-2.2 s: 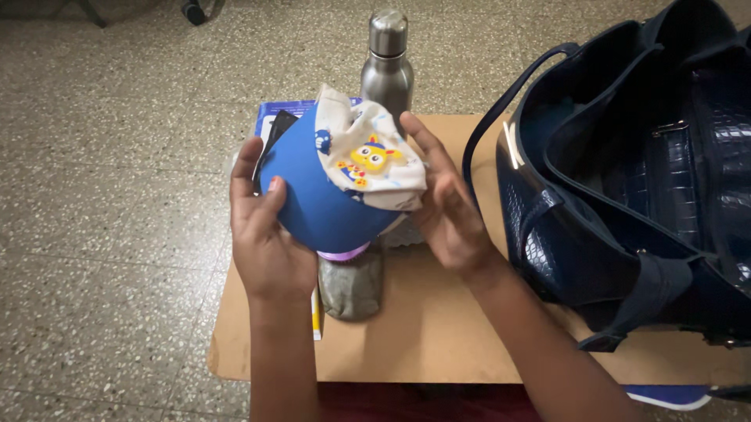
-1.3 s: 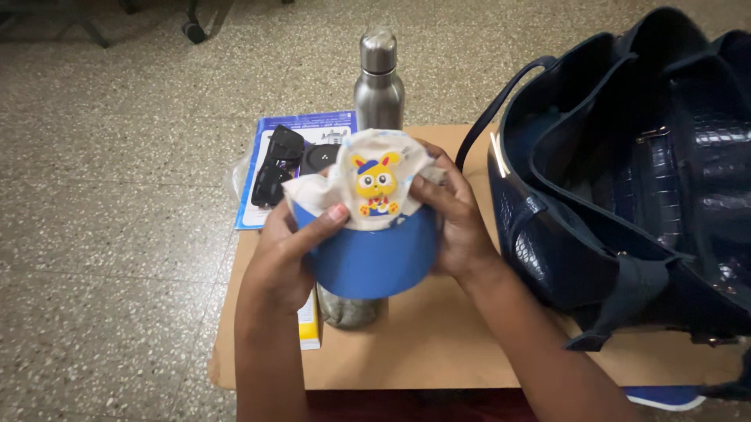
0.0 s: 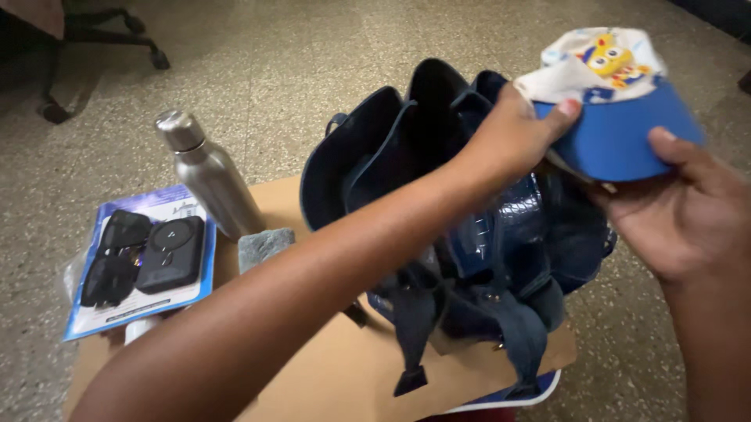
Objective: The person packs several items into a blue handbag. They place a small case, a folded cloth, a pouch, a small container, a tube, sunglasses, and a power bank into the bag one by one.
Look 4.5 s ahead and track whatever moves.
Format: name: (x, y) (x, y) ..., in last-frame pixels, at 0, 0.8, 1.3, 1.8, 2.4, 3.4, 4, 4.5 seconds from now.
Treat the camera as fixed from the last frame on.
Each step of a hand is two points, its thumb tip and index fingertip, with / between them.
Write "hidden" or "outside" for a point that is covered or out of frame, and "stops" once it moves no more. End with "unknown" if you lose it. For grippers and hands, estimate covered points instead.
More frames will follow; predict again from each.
white cartoon cap with blue brim: (610, 103) (569, 117) (489, 192) (474, 201) (474, 181) hidden hidden hidden
dark blue handbag: (458, 217) (450, 213) (454, 217) (456, 224) (455, 225) (472, 211) stops
left hand: (582, 102)/(573, 87) (418, 189)/(444, 179) (409, 189)/(428, 183) (410, 190)/(432, 185) (402, 188)/(439, 178) (272, 211)/(259, 159) (180, 282)/(156, 253) (113, 312)/(102, 289)
right hand: (650, 138)/(629, 96) (575, 153)/(588, 126) (482, 164)/(501, 149) (453, 168)/(462, 154) (489, 168)/(498, 163) (397, 184)/(392, 134) (205, 372)/(189, 313) (191, 314)/(164, 303)

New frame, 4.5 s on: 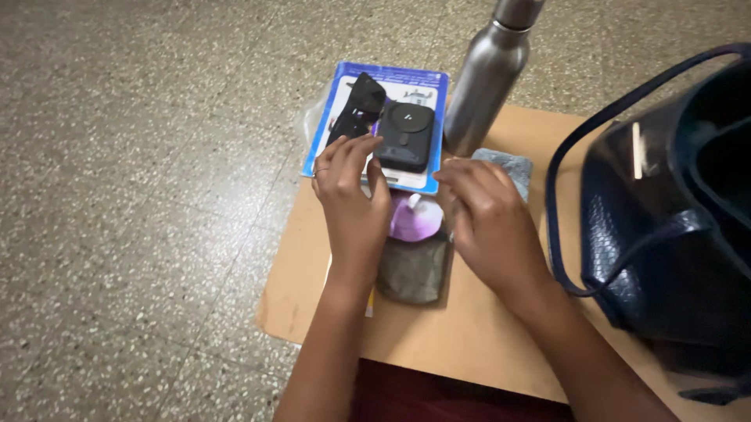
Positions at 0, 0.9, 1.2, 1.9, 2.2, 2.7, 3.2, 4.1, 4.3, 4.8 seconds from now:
grey folded cloth: (505, 176) (492, 196) (530, 154) (471, 200) (469, 196) (474, 199) (460, 188) (445, 183) (437, 178) (449, 176)
left hand: (374, 166)/(378, 140) (367, 168)/(371, 146) (380, 165)/(387, 145) (451, 181)/(446, 160) (473, 204)/(451, 140) (474, 214)/(453, 146) (451, 190)/(452, 146) (413, 169)/(428, 154) (400, 163)/(418, 146) (390, 157)/(410, 141)
right hand: (457, 198)/(438, 177) (496, 184)/(546, 139) (558, 145)/(581, 123) (486, 192)/(488, 170) (491, 192)/(483, 160) (497, 181)/(483, 143) (526, 177)/(486, 139) (550, 159)/(521, 148) (512, 166)/(509, 169) (540, 170)/(541, 168)

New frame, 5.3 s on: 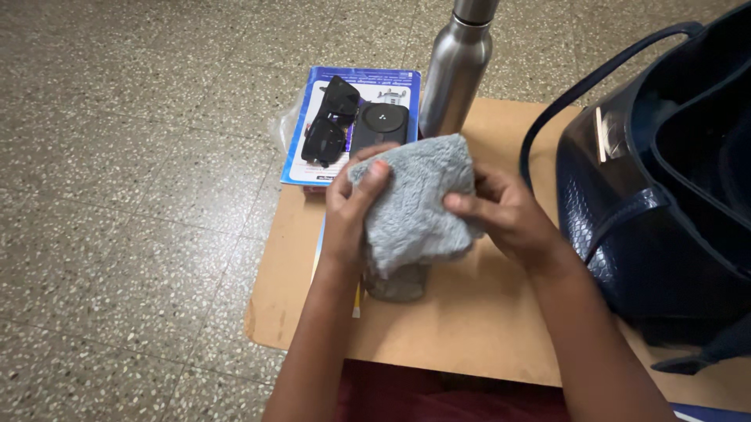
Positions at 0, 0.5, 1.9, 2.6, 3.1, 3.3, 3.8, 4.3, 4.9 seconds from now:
grey folded cloth: (415, 202) (440, 171) (733, 117) outside outside outside hidden hidden outside
dark blue handbag: (661, 199) (661, 199) (661, 199) outside outside outside outside outside outside
left hand: (378, 166)/(393, 148) (411, 189)/(391, 135) (654, 190)/(633, 96) outside outside outside outside outside outside
right hand: (458, 191)/(438, 163) (464, 192)/(460, 141) (720, 161)/outside outside outside outside (690, 148)/(682, 135) (707, 131)/(697, 119) outside

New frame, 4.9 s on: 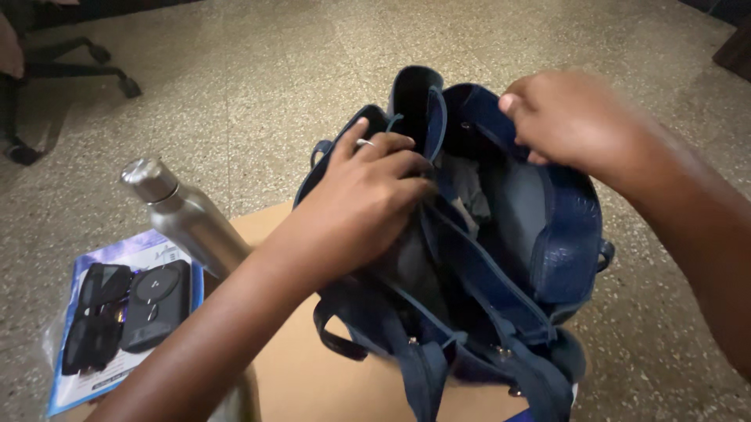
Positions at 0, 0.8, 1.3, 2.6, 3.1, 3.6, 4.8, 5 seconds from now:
olive clasp pouch: (231, 416) (231, 416) (231, 416) (231, 416) (231, 416) (219, 418) (221, 405) (219, 396)
round purple scalp brush: (172, 397) (172, 397) (172, 397) (214, 311) (239, 310) (247, 290) stops
dark blue handbag: (448, 240) (465, 218) stops
left hand: (404, 203)/(431, 187) (179, 317)/(164, 280) (85, 378)/(79, 357) (69, 394)/(63, 372) (73, 390)/(67, 370) (71, 394)/(64, 372) (187, 366)/(207, 338) (221, 364)/(231, 334)
right hand: (504, 107)/(508, 110) (347, 342)/(353, 264) outside/(203, 401) (208, 320)/(197, 312) (220, 324)/(207, 306) outside/(209, 347) (234, 383)/(244, 350) (220, 375)/(219, 328)

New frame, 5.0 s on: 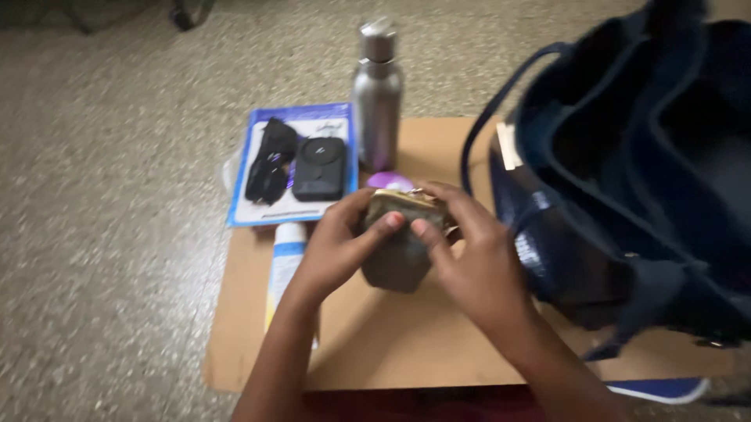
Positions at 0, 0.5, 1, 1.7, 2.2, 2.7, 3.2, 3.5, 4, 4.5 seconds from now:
olive clasp pouch: (401, 240) (635, 153) outside outside (698, 191) (665, 217) (652, 199) (686, 187) (686, 187) hidden
dark blue handbag: (628, 188) (628, 188) (628, 188) (563, 203) (568, 203) (577, 200) (585, 201) (586, 197) (602, 187) (602, 187)
left hand: (398, 219)/(398, 202) (585, 139)/(560, 119) outside (641, 159)/(684, 153) (654, 144)/(688, 143) (663, 142)/(697, 140) (650, 147)/(702, 148) (637, 143)/(693, 142) (579, 115)/(595, 97) (430, 151)/(433, 125)
right hand: (414, 220)/(422, 180) (748, 231)/outside outside (734, 123)/(732, 87) (652, 180)/(644, 182) (635, 204)/(645, 222) (623, 223)/(643, 236) (678, 144)/(684, 161) (736, 104)/(723, 97) (692, 137)/(704, 109)

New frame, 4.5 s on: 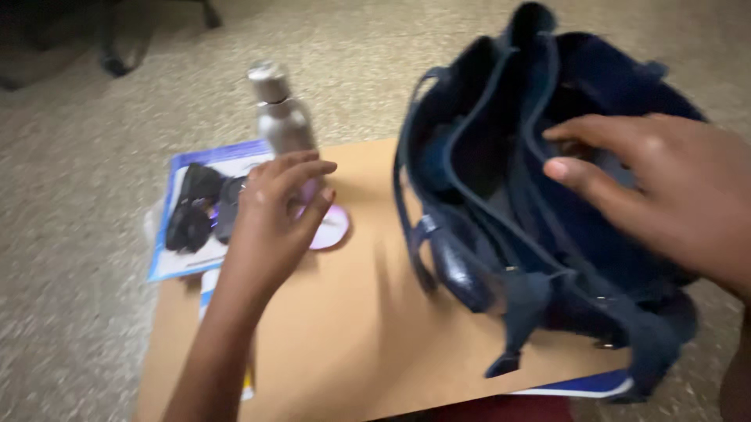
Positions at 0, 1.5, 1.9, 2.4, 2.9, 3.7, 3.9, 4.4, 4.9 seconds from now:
round purple scalp brush: (326, 226) (308, 238) (309, 237) (312, 238) (306, 228) (302, 240) (302, 240) (299, 238) (307, 220)
left hand: (327, 198)/(327, 172) (276, 262)/(278, 240) (277, 261)/(276, 239) (278, 261)/(278, 238) (296, 253)/(273, 229) (331, 276)/(271, 213) (329, 274)/(272, 214) (325, 272)/(263, 213) (340, 267)/(263, 191)
right hand: (554, 166)/(568, 135) (313, 236)/(309, 220) (313, 237)/(313, 224) (315, 235)/(318, 225) (317, 219)/(323, 215) (308, 232)/(306, 226) (310, 233)/(307, 226) (332, 228)/(314, 214) (422, 389)/(396, 344)

